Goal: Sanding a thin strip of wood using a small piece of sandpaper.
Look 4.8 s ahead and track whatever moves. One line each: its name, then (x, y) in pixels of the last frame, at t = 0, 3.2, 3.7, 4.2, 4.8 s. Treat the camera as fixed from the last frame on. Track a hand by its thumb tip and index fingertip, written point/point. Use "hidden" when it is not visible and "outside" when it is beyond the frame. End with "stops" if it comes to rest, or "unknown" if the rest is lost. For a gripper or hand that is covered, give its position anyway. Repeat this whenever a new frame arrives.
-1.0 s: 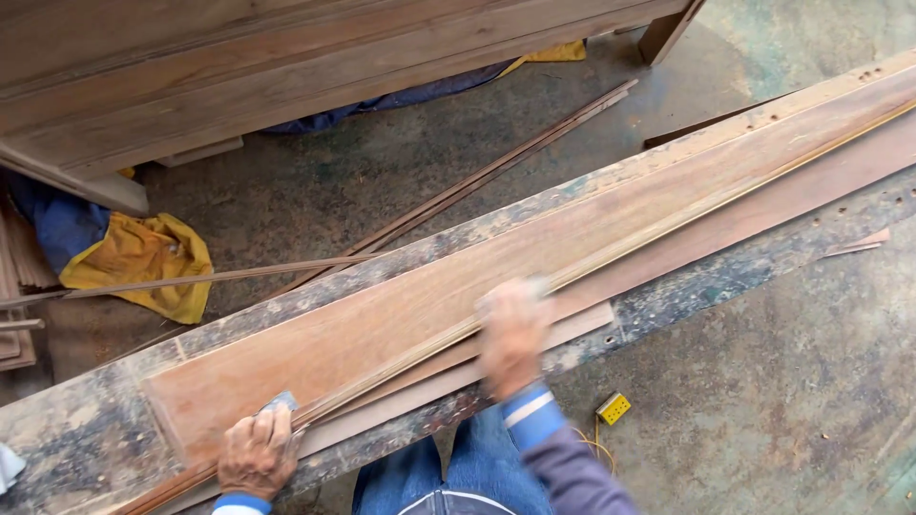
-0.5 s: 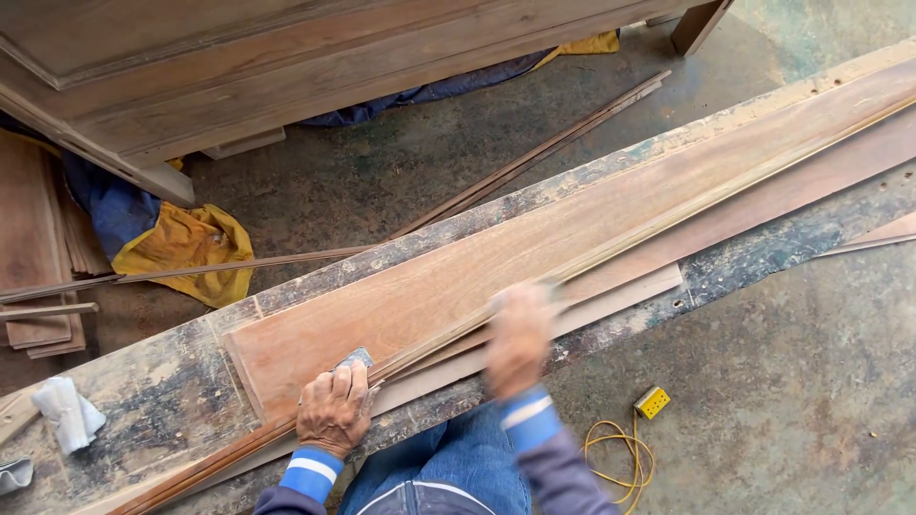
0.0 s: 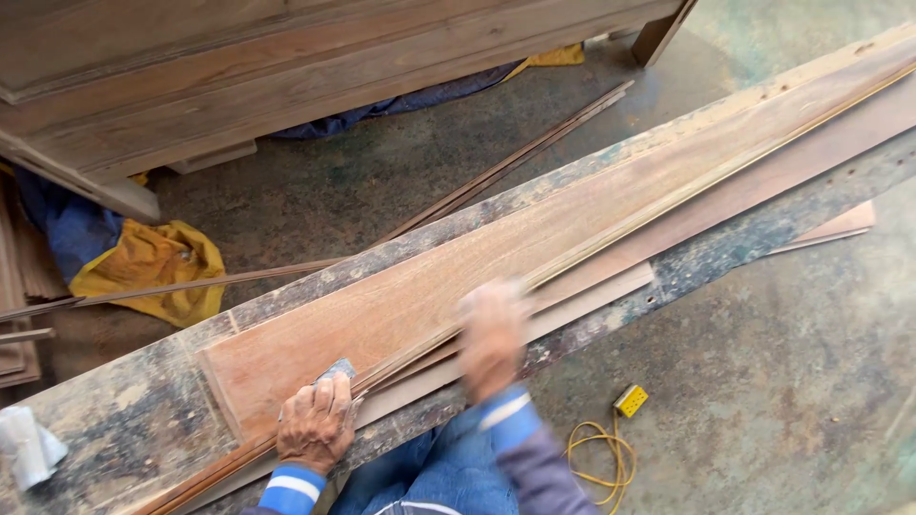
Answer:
long thin wood strip: (551, 270) hidden hidden (553, 295) (537, 284)
folded gray sandpaper piece: (494, 293) (627, 229) (568, 260) (531, 285) (487, 306)
small blue-gray sandpaper piece: (339, 372) hidden hidden (304, 418) (347, 367)
right hand: (480, 316)/(478, 293) (626, 238)/(616, 226) (575, 273)/(568, 266) (536, 300)/(531, 286) (488, 325)/(485, 302)

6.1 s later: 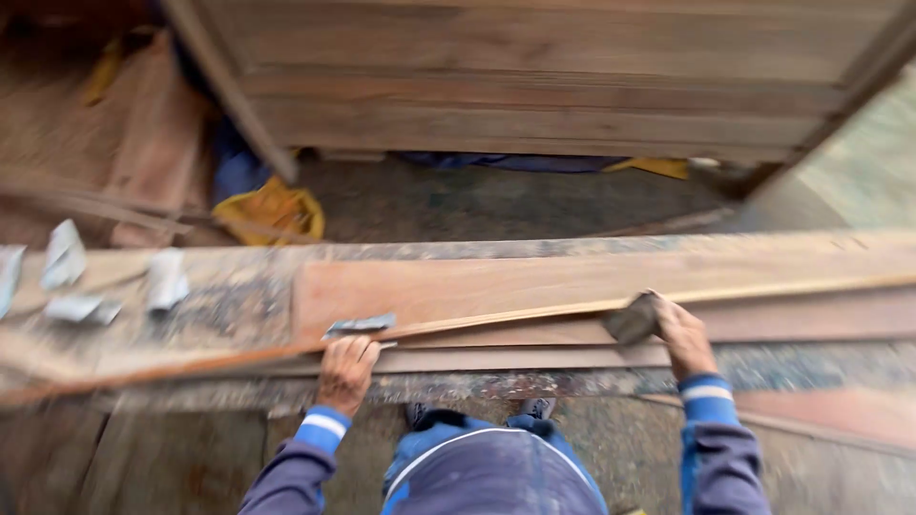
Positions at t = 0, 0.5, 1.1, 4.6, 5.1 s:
long thin wood strip: (458, 322) (458, 322) (579, 320) hidden hidden
folded gray sandpaper piece: (631, 320) (599, 320) (662, 337) outside (828, 277)
small blue-gray sandpaper piece: (361, 326) (438, 337) (569, 334) hidden hidden
left hand: (370, 360)/(376, 347) (447, 356)/(448, 343) (568, 346)/(567, 311) unknown
right hand: (661, 304)/(650, 298) (622, 300)/(607, 307) (686, 328)/(667, 330) outside/(902, 266) (812, 287)/(801, 283)

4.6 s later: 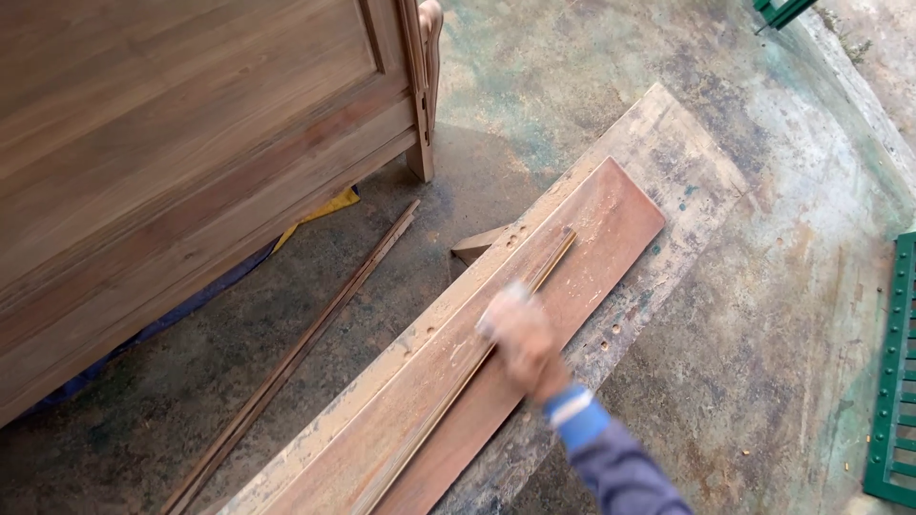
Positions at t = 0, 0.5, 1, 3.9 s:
long thin wood strip: hidden hidden (376, 494) outside
folded gray sandpaper piece: (505, 306) (440, 381) (403, 447) (415, 376)
right hand: (498, 323)/(486, 332) (427, 418)/(419, 411) (385, 487)/(376, 486) (407, 397)/(419, 402)

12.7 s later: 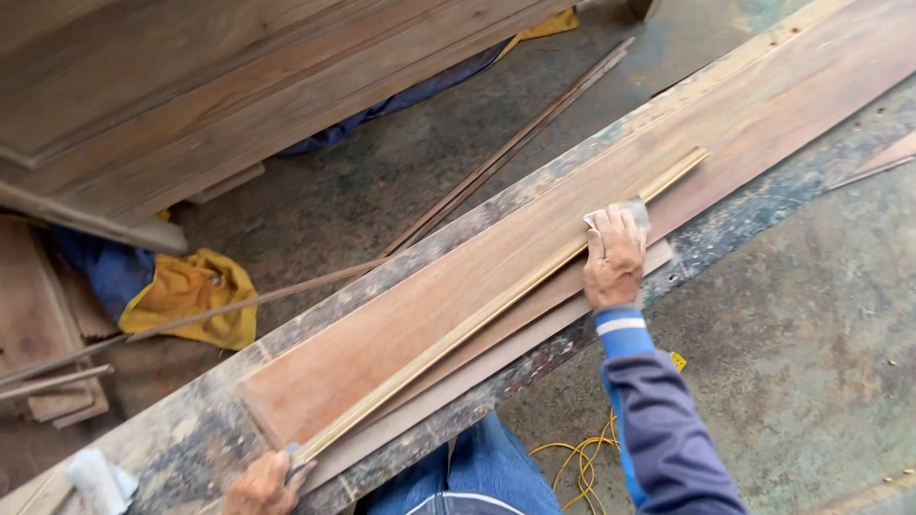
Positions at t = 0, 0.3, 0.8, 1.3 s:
long thin wood strip: (451, 340) (397, 386) (351, 419) (395, 381)
folded gray sandpaper piece: (621, 216) (425, 353) (375, 393) (440, 354)
right hand: (587, 237)/(580, 241) (422, 381)/(413, 363) (375, 414)/(366, 400) (434, 372)/(428, 358)

